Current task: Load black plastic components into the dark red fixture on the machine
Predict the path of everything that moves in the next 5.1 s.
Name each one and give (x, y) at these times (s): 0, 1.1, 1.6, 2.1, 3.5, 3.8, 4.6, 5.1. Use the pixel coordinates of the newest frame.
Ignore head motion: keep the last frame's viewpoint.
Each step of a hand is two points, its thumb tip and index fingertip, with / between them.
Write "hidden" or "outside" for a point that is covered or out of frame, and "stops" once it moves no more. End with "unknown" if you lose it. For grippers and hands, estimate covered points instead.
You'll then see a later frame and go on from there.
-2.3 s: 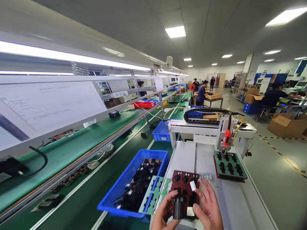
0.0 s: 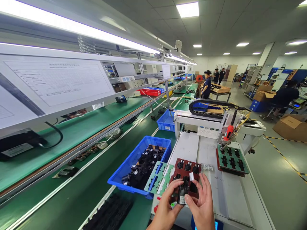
black plastic component: hidden (164, 128) (146, 166) (180, 183) (175, 195) (175, 195) (177, 182) hidden
black plastic component: hidden hidden hidden hidden hidden hidden (159, 184) (161, 190)
left hand: (185, 201)/(183, 183) (163, 130)/(162, 127) (149, 159)/(148, 159) (176, 198)/(180, 192) (178, 207)/(174, 190) (177, 207)/(174, 191) (162, 187)/(157, 180) (166, 191)/(164, 185)

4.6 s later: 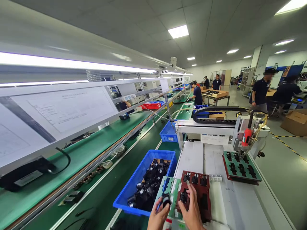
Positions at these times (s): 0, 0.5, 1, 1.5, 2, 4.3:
black plastic component: (166, 201) (169, 208) (177, 201) (180, 217) (181, 210) hidden
left hand: (169, 205)/(164, 197) (174, 209)/(172, 202) (172, 212)/(174, 204) outside/(180, 204) (183, 224)/(179, 203) (192, 214)/(194, 201)
right hand: (182, 201)/(188, 185) (185, 193)/(189, 175) (182, 188)/(192, 171) (191, 198)/(196, 182) (185, 211)/(191, 192) (203, 189)/(204, 182)

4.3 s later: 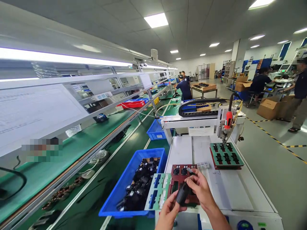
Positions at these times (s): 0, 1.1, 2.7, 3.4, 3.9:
black plastic component: (183, 192) (178, 197) (159, 174) hidden hidden
sheet of sticker labels: (208, 212) (208, 212) (207, 216) (209, 210) (214, 189)
left hand: (179, 203)/(182, 191) (180, 210)/(177, 189) (158, 175)/(163, 171) (208, 221)/(210, 208) (209, 186)/(212, 184)
right hand: (188, 178)/(191, 171) (180, 201)/(180, 208) (219, 229)/(214, 212) (215, 209)/(213, 211) (222, 191)/(221, 180)

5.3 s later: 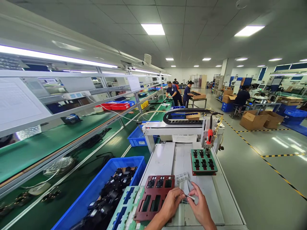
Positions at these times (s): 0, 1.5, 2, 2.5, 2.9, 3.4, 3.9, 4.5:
black plastic component: hidden (148, 201) (134, 215) (135, 219) (136, 218) (133, 217) (148, 185) hidden
black plastic component: hidden hidden hidden hidden hidden hidden (121, 191) (135, 197)
left hand: (186, 194)/(185, 201) (141, 210)/(147, 203) (135, 227)/(136, 202) (137, 228)/(138, 205) (137, 228)/(138, 204) (134, 227)/(136, 203) (125, 190)/(122, 186) (129, 208)/(137, 198)
right hand: (189, 196)/(192, 183) (147, 183)/(159, 166) (148, 203)/(156, 186) (139, 216)/(153, 191) (139, 216)/(154, 190) (137, 218)/(152, 189) (143, 188)/(152, 175) (139, 181)/(149, 172)

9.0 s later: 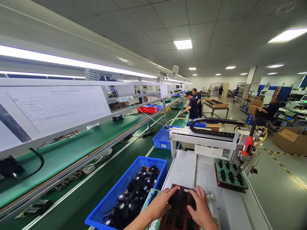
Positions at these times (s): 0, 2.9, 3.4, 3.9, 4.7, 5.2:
light green slotted cover plate: (152, 206) (152, 206) (152, 206) (152, 206) (154, 212) (153, 188)
left hand: (165, 210)/(178, 187) outside/(185, 208) outside/(174, 205) (168, 224)/(173, 215) (145, 211)/(143, 216) (138, 197)/(138, 199)
right hand: (191, 207)/(188, 192) (194, 229)/(191, 217) outside/(177, 216) (183, 226)/(180, 211) (193, 229)/(191, 219) (189, 222)/(187, 213)

